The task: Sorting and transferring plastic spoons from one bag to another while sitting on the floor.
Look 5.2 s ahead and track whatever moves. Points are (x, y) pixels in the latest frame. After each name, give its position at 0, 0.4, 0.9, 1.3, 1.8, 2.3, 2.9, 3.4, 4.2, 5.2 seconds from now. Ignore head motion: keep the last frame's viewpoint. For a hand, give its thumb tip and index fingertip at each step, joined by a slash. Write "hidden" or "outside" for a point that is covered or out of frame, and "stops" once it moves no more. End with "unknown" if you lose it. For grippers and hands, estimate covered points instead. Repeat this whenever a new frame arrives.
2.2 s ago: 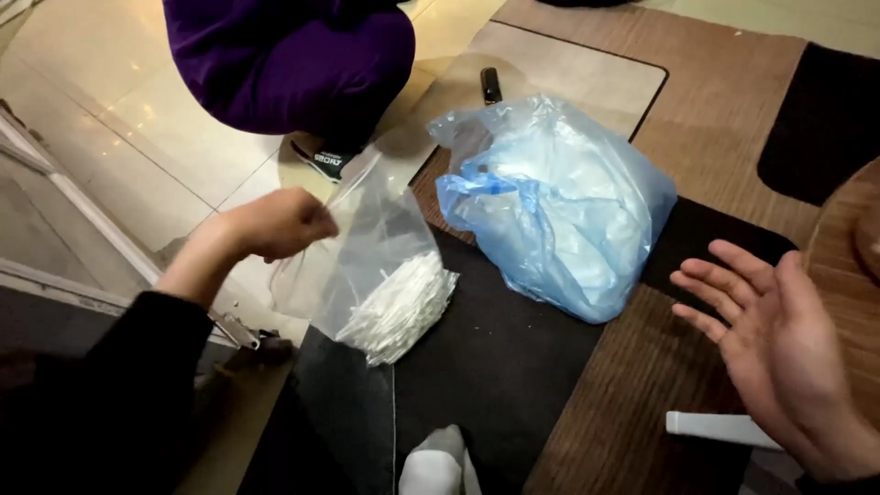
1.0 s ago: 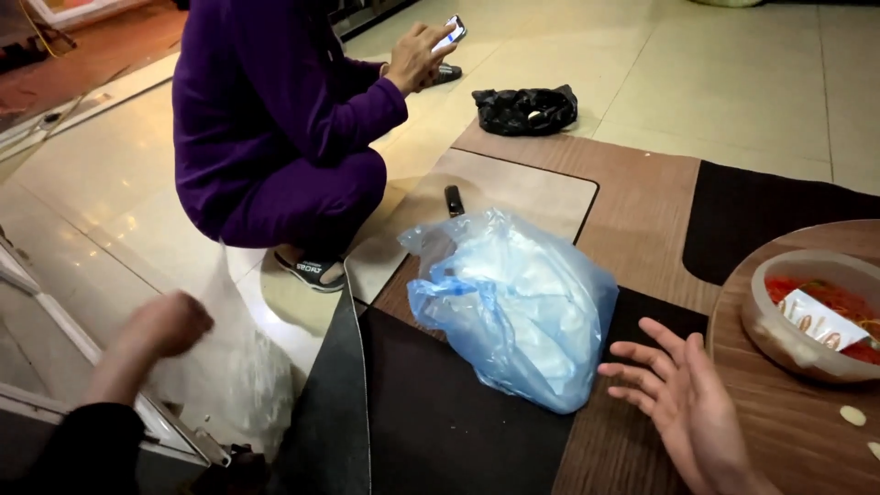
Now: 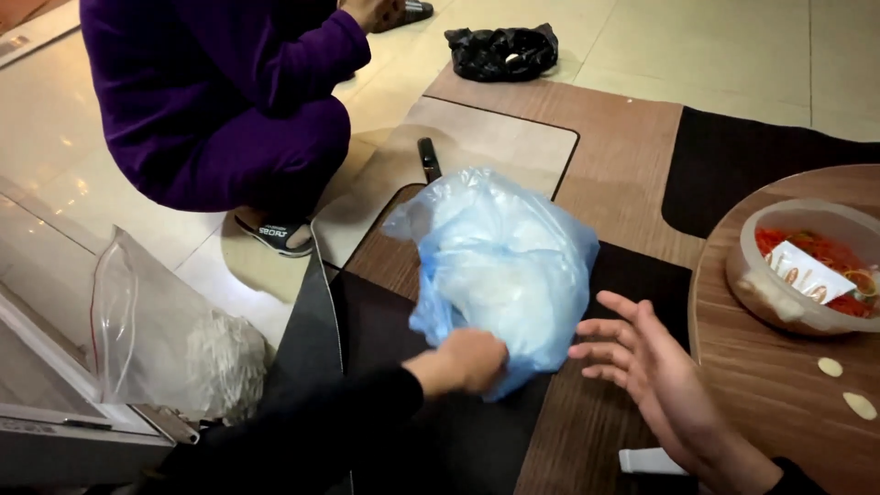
blue plastic carrier bag: (502, 275) (505, 325) (500, 372) (500, 359) (514, 355) (435, 378) (392, 438) (403, 438) (523, 419) (579, 402)
translucent bag of white plastic spoons: (502, 275) (513, 312) (503, 342) (506, 345) (517, 326) (434, 298) (430, 314) (346, 256) (360, 305) (357, 363)
left hand: (500, 381)/(483, 364) outside/(572, 494) (494, 441)/(495, 396) (471, 395)/(519, 318) (502, 322)/(506, 310) (425, 217)/(452, 204) (427, 145)/(479, 135) (299, 72)/(332, 70) (357, 254)/(349, 258) (460, 304)/(475, 296)
right hand: (651, 299)/(597, 298) (554, 390)/(536, 353) (548, 491)/(547, 459) (585, 369)/(601, 314) (613, 352)/(644, 285) (603, 390)/(643, 342) (527, 474)/(509, 445) (585, 494)/(585, 471) (696, 306)/(683, 285) (775, 172)/(782, 107)

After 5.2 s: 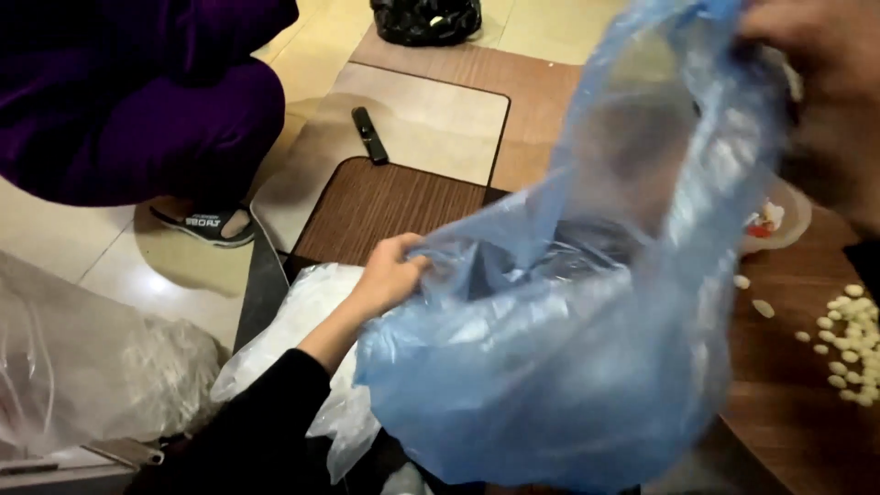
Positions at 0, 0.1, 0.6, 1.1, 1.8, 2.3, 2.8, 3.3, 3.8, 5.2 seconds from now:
blue plastic carrier bag: (564, 330) (559, 314) (544, 235) (533, 265) (541, 269) (533, 294) (545, 269) (556, 233) (540, 258) (525, 231)
left hand: (422, 265)/(435, 255) (414, 254)/(426, 245) (421, 235)/(424, 228) (458, 297)/(449, 281) (533, 290)/(543, 260) (509, 267)/(517, 244) (495, 326)/(507, 300) (504, 271)/(507, 253) (468, 308)/(474, 300) (476, 282)/(469, 268)
right hand: (710, 107)/(722, 43) (729, 54)/(729, 16) (697, 34)/(646, 3) (583, 261)/(579, 254) (520, 397)/(531, 388) (542, 351)/(534, 340) (586, 216)/(568, 207) (556, 263)/(556, 251) (589, 316)/(594, 314) (528, 301)/(535, 267)

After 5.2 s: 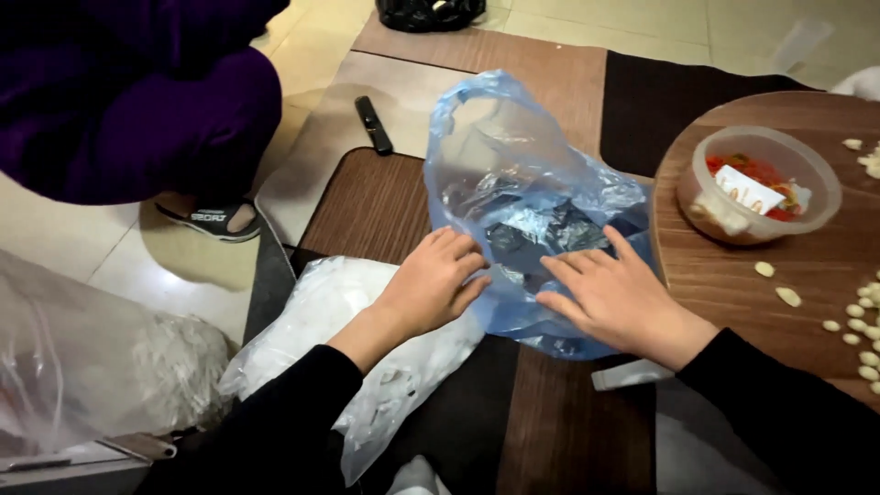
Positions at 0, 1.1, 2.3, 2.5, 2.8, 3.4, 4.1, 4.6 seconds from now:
translucent bag of white plastic spoons: (351, 344) (358, 339) (363, 310) (368, 318) (356, 322) (370, 333) (360, 343) (363, 340)
left hand: (488, 282)/(481, 267) (355, 352)/(365, 330) (374, 331)/(348, 296) (373, 343)/(364, 285) (384, 383)/(336, 316) (302, 330)/(303, 316) (292, 355)/(296, 351) (289, 341)/(298, 344)
right hand: (543, 300)/(551, 263) (462, 337)/(453, 301) (395, 222)/(387, 214) (398, 241)/(393, 229) (361, 302)/(367, 297) (346, 315)/(337, 318) (326, 314)/(308, 314) (311, 337)/(322, 341)

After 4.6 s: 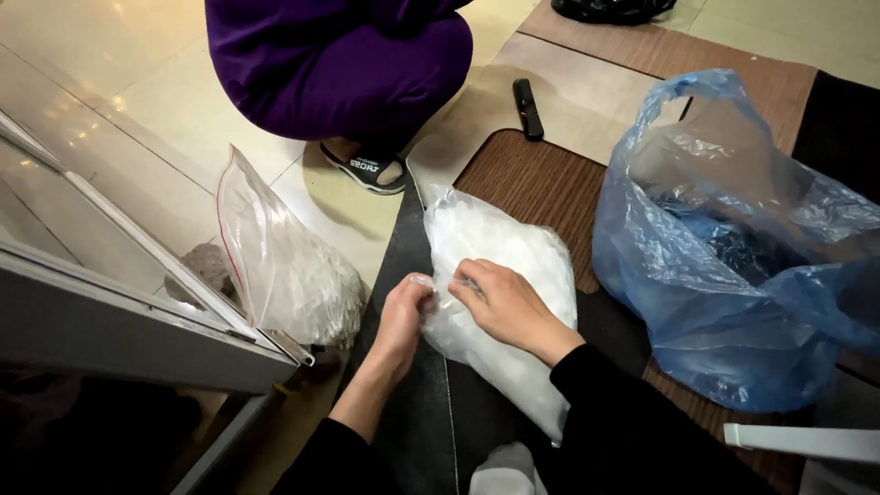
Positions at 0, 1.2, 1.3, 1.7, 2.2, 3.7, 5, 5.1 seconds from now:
translucent bag of white plastic spoons: (502, 302) (505, 286) (506, 287) (503, 278) (497, 302) (500, 309) (492, 312) (492, 315)
left hand: (429, 287)/(435, 292) (452, 246)/(457, 293) (450, 249)/(454, 299) (462, 265)/(463, 309) (485, 295)/(480, 317) (432, 279)/(421, 284) (421, 277)/(417, 257) (439, 280)/(423, 256)
right hand: (457, 287)/(463, 294) (449, 221)/(458, 276) (451, 218)/(455, 271) (464, 210)/(466, 258) (517, 190)/(501, 238) (492, 270)/(507, 274) (523, 255)/(525, 263) (524, 255)/(525, 260)

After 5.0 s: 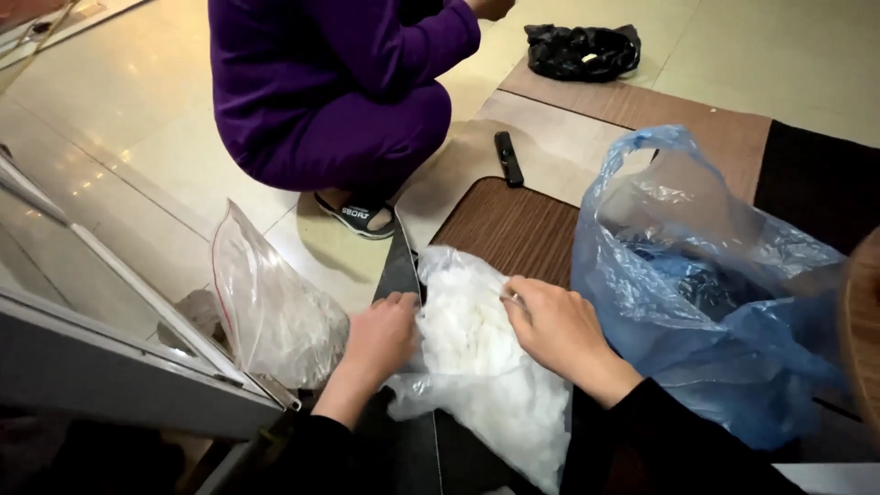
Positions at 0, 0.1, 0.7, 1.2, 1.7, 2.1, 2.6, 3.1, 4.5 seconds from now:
translucent bag of white plastic spoons: (484, 360) (484, 363) (485, 356) (488, 362) (489, 368) (465, 347) (478, 344) (484, 342) (629, 334)
left hand: (415, 324)/(411, 304) (432, 327)/(417, 303) (397, 282)/(380, 299) (374, 297)/(358, 304) (413, 281)/(412, 274) (409, 268)/(403, 261) (441, 310)/(434, 291) (459, 348)/(451, 316) (435, 265)/(435, 273)
right hand: (511, 304)/(514, 312) (513, 304)/(514, 309) (523, 290)/(538, 294) (535, 280)/(563, 295) (508, 290)/(531, 299) (468, 314)/(467, 279) (473, 300)/(481, 254) (531, 327)/(513, 300) (687, 259)/(638, 260)

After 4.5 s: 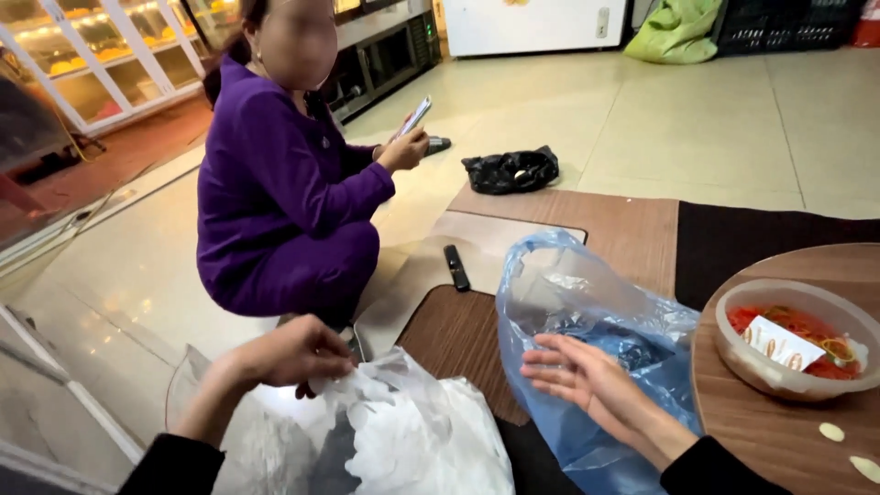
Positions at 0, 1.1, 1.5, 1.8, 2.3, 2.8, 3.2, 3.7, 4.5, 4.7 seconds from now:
blue plastic carrier bag: (605, 357) (605, 357) (605, 357) (594, 383) (579, 364) stops
bunch of white plastic spoons: (319, 378) (613, 364) (640, 334) (625, 342) (619, 355) (638, 342) (630, 348) (632, 352) (617, 357) (620, 354)
white plastic spoon: hidden hidden hidden hidden (583, 337) (547, 322) (572, 394) stops
white plastic spoon: hidden hidden hidden hidden hidden hidden (601, 338) (576, 329) (561, 381) (561, 381)
white plastic spoon: hidden hidden hidden hidden hidden hidden hidden hidden (592, 334) (570, 308)
left hand: (349, 374)/(353, 381) (622, 324)/(613, 333) (591, 357)/(593, 343) (577, 433)/(570, 430) (573, 319)/(569, 320) (525, 308)/(534, 307) (572, 318)/(570, 314) (553, 304)/(558, 307) (583, 313)/(585, 316) (546, 288)/(553, 288)
right hand: (562, 336)/(532, 343) (597, 346)/(584, 367) (629, 321)/(619, 329) (605, 325)/(608, 349) (592, 347)/(603, 363) (617, 316)/(617, 337) (605, 339)/(603, 344) (606, 334)/(604, 341) (586, 342)/(593, 366) (592, 337)/(590, 353)

